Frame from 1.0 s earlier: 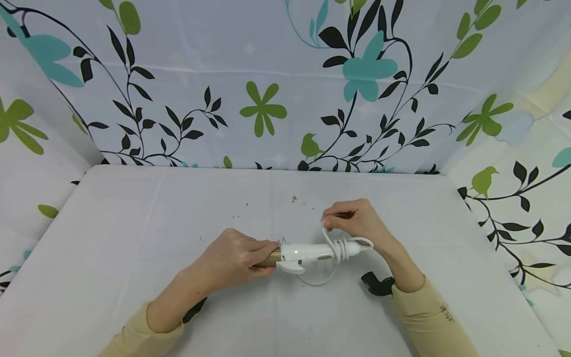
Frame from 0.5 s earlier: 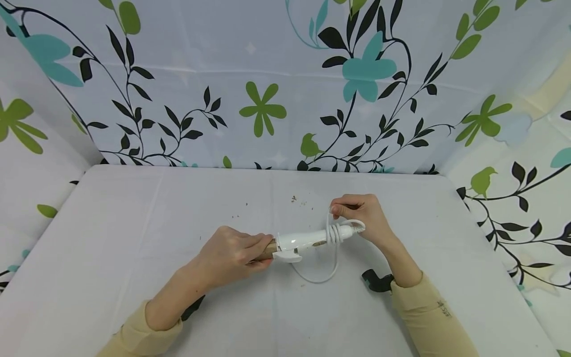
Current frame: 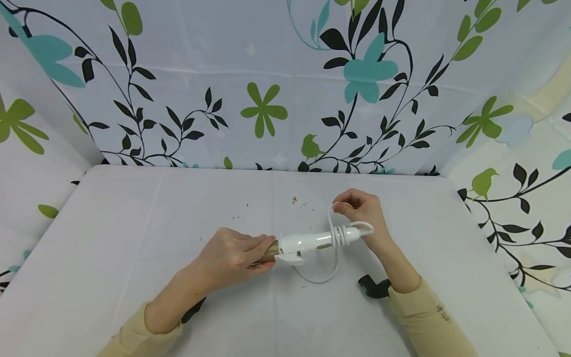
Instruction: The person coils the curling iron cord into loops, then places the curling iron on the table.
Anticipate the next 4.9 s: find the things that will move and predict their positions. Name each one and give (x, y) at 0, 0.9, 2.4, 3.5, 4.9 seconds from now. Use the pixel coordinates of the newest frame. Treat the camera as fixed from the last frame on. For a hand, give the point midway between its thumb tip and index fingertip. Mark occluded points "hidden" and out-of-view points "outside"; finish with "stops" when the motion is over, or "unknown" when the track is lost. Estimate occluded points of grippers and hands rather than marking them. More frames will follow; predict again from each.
white and gold curling iron with cord: (305, 243) (281, 201) (277, 210) (284, 233) (293, 246)
left hand: (268, 249) (255, 221) (245, 232) (247, 247) (263, 250)
right hand: (328, 204) (323, 204) (312, 219) (312, 218) (318, 221)

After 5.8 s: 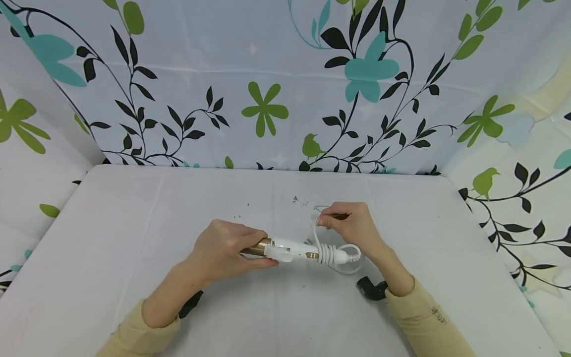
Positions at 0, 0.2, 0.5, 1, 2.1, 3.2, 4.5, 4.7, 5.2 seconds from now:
white and gold curling iron with cord: (295, 251) (295, 248) (293, 238) (284, 218) (269, 203) (263, 201) (265, 209) (270, 213) (282, 228)
left hand: (266, 256) (265, 253) (266, 246) (256, 232) (245, 223) (237, 222) (237, 230) (239, 233) (250, 240)
right hand: (313, 222) (315, 220) (316, 216) (316, 220) (312, 210) (297, 230) (314, 216) (319, 210) (323, 212)

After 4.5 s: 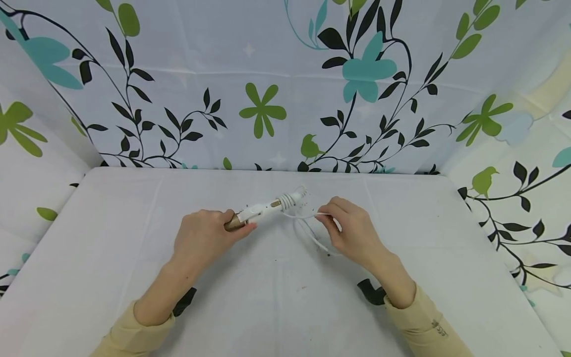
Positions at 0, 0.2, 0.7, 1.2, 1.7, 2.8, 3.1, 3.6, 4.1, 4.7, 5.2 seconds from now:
white and gold curling iron with cord: (263, 210) (268, 214) (281, 229) (286, 239) (287, 245) (288, 227) (282, 218) (274, 207) (277, 211) (259, 195) (256, 197)
left hand: (235, 232) (238, 234) (248, 242) (253, 248) (254, 246) (260, 239) (252, 233) (246, 229) (249, 231) (231, 222) (229, 223)
right hand: (313, 217) (317, 211) (321, 213) (321, 213) (322, 210) (313, 211) (319, 215) (304, 232) (301, 244) (312, 219) (317, 210)

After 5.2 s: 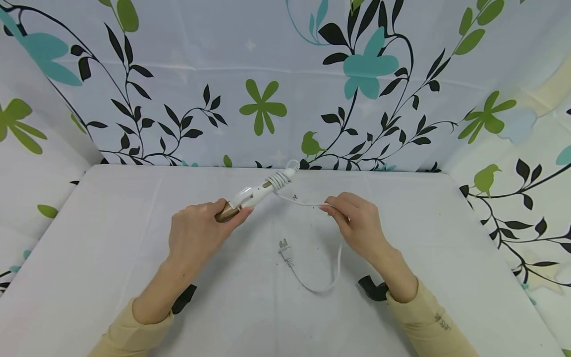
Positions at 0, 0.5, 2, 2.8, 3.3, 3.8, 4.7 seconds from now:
white and gold curling iron with cord: (256, 194) (274, 216) (293, 250) (295, 246) (290, 231) (293, 235) (272, 202)
left hand: (229, 221) (246, 236) (260, 254) (265, 252) (263, 243) (265, 244) (244, 228)
right hand: (318, 208) (318, 214) (321, 210) (313, 214) (309, 216) unknown

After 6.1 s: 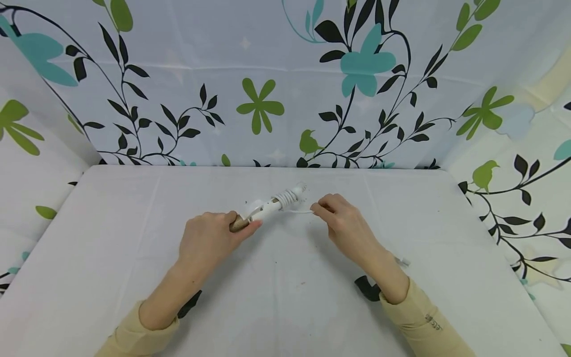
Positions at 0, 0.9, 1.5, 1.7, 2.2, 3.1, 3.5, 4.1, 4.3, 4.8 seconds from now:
white and gold curling iron with cord: (267, 207) (282, 228) (291, 246) (291, 247) (298, 259) (286, 223) (287, 225) (271, 201) (269, 207) (269, 213)
left hand: (241, 231) (250, 247) (258, 256) (258, 257) (263, 264) (259, 239) (259, 242) (241, 230) (240, 232) (241, 235)
right hand: (314, 211) (315, 213) (314, 214) (310, 217) (309, 224) (307, 219) (303, 222) (299, 228) stops

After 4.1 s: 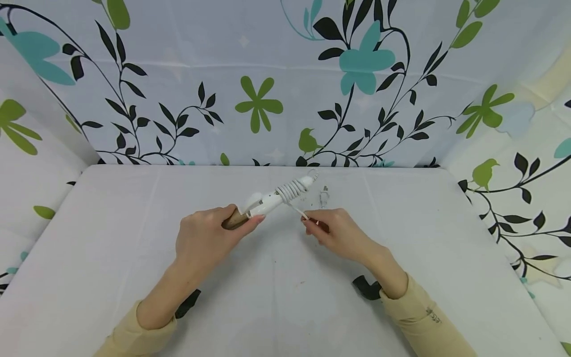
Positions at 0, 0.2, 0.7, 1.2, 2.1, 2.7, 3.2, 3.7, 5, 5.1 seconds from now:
white and gold curling iron with cord: (270, 200) (268, 206) (268, 212) (275, 224) (291, 252) (298, 260) (299, 254) (289, 225) (277, 213) (278, 217)
left hand: (240, 229) (239, 231) (240, 235) (245, 244) (258, 263) (263, 267) (269, 258) (261, 241) (250, 238) (250, 240)
right hand: (299, 227) (301, 225) (299, 227) (303, 223) (302, 230) (307, 234) (306, 227) (314, 210) (309, 223) (307, 222)

